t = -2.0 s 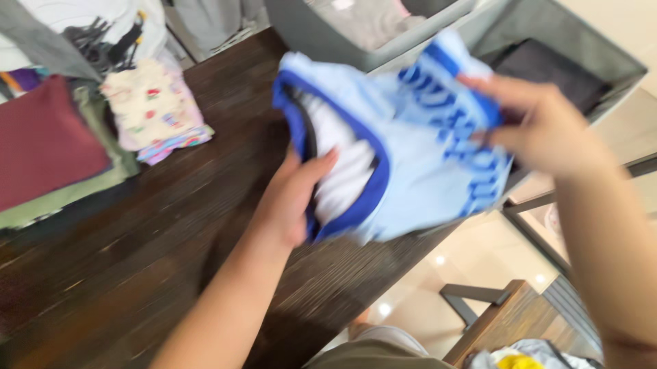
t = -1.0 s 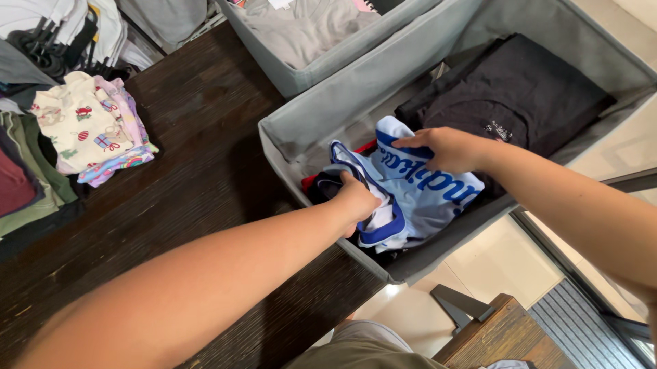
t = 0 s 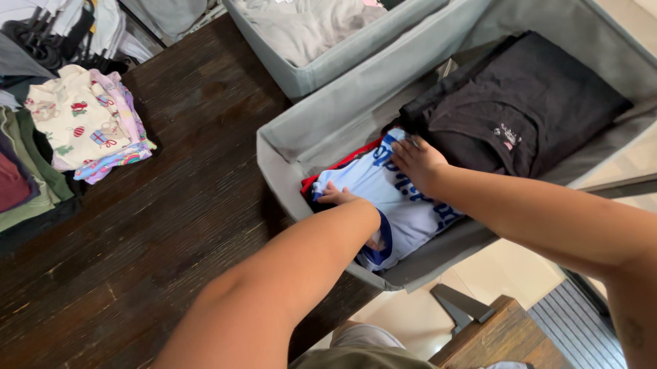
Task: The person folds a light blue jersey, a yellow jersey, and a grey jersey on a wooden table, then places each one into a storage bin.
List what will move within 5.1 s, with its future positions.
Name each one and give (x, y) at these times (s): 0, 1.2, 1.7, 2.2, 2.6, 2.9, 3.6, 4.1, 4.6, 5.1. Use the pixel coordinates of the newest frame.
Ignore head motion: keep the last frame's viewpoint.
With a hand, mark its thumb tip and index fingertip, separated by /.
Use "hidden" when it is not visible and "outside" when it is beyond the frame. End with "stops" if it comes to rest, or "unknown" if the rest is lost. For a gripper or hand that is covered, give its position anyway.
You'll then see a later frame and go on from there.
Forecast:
light blue jersey: (390, 200) (366, 263) stops
left hand: (353, 238)/(338, 222) outside outside outside outside outside outside outside outside outside
right hand: (423, 184)/(395, 155) outside outside outside outside outside outside outside outside outside

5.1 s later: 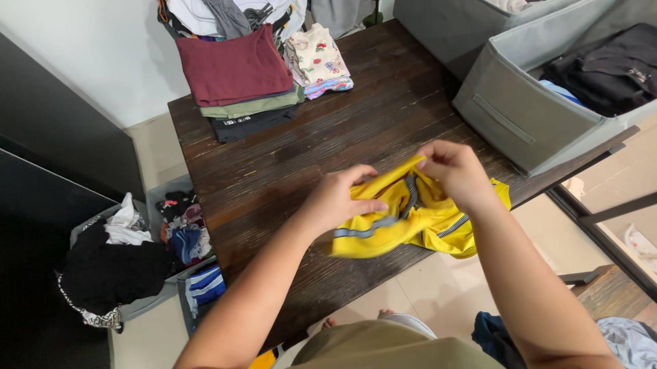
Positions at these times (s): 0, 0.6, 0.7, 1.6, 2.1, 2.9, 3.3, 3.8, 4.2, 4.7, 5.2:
yellow number 23 jersey: (416, 215) (428, 165) (426, 159) (212, 248) outside outside outside outside outside outside outside
left hand: (376, 207)/(371, 181) (328, 128)/(336, 119) (319, 117)/(327, 111) outside outside (3, 362)/(33, 338) (36, 338)/(50, 319) (79, 329)/(90, 321) (108, 334)/(103, 329) (58, 333)/(21, 335) outside
right hand: (418, 164)/(418, 161) (513, 114)/(504, 103) (525, 101)/(516, 91) unknown

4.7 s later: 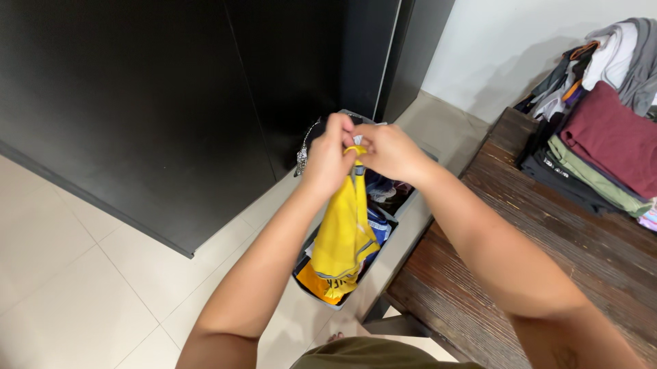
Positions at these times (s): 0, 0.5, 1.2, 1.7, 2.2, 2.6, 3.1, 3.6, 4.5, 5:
yellow number 23 jersey: (344, 225) (315, 220) (342, 163) (327, 156) (338, 148) (426, 161) (529, 275) (508, 291) (536, 306) (522, 304)
left hand: (352, 148)/(352, 129) (296, 142)/(296, 130) (250, 223)/(243, 218) (169, 133)/(179, 128) (188, 129)/(187, 120) (306, 208)/(318, 202) outside outside (531, 356)/(543, 331) (523, 352)/(540, 328)
right hand: (361, 157)/(352, 133) (307, 129)/(303, 128) (426, 22)/(427, 19) (484, 83)/(481, 82) (507, 84)/(502, 79) (635, 98)/(621, 94) outside outside outside outside

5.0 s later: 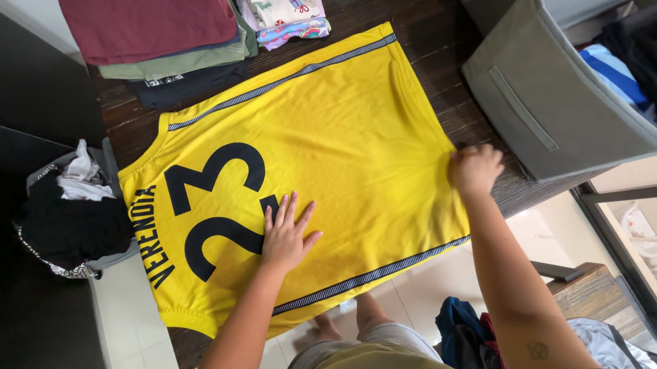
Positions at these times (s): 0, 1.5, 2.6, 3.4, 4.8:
yellow number 23 jersey: (303, 184) (304, 182) (297, 155) (296, 153) (316, 153)
left hand: (320, 233)/(313, 202) (237, 329)/(243, 319) (206, 201)/(198, 190) (156, 284)/(159, 272) (132, 269)/(134, 254)
right hand: (448, 156)/(459, 157) (482, 227)/(476, 228) (456, 132)/(455, 131) (446, 155)/(460, 158) (391, 148)/(395, 142)

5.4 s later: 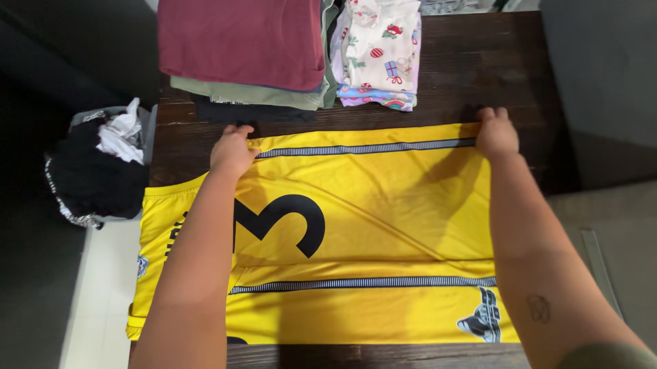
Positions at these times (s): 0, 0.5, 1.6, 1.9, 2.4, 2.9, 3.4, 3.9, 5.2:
yellow number 23 jersey: (344, 236) (355, 234) (324, 275) (321, 267) (279, 268) (296, 263) (312, 266) (326, 279) (271, 263)
left hand: (255, 150)/(249, 129) (237, 155)/(242, 145) (164, 255)/(167, 241) (137, 198)/(132, 176) (128, 201)/(130, 195) (127, 211)/(129, 211) (245, 300)/(248, 287) (243, 308)/(249, 302) (273, 231)/(290, 232)
right hand: (484, 132)/(482, 115) (514, 143)/(510, 136) (410, 269)/(403, 252) (217, 278)/(217, 251) (234, 268)/(220, 253) (228, 296)/(211, 276) (465, 300)/(461, 280) (523, 322)/(523, 315) (296, 272)/(306, 238)

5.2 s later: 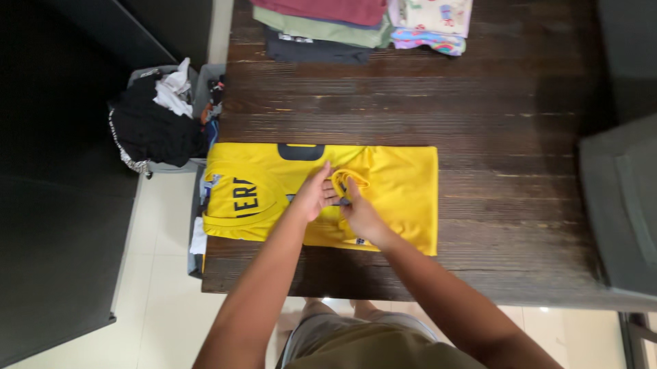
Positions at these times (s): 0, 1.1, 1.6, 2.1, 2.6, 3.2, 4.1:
yellow number 23 jersey: (323, 197) (316, 196) (333, 197) (353, 205) (360, 203) (359, 204) (290, 194)
left hand: (329, 164)/(340, 171) (316, 225)/(320, 193) (356, 233)/(357, 196) (376, 241)/(376, 201) (424, 214)/(424, 180) (403, 244)/(403, 212) (234, 168)/(237, 158)
right hand: (345, 206)/(354, 178) (417, 188)/(435, 173) (455, 204)/(452, 199) (486, 208)/(486, 208) (474, 221)/(504, 224) (486, 216)/(486, 212) (300, 176)/(303, 152)

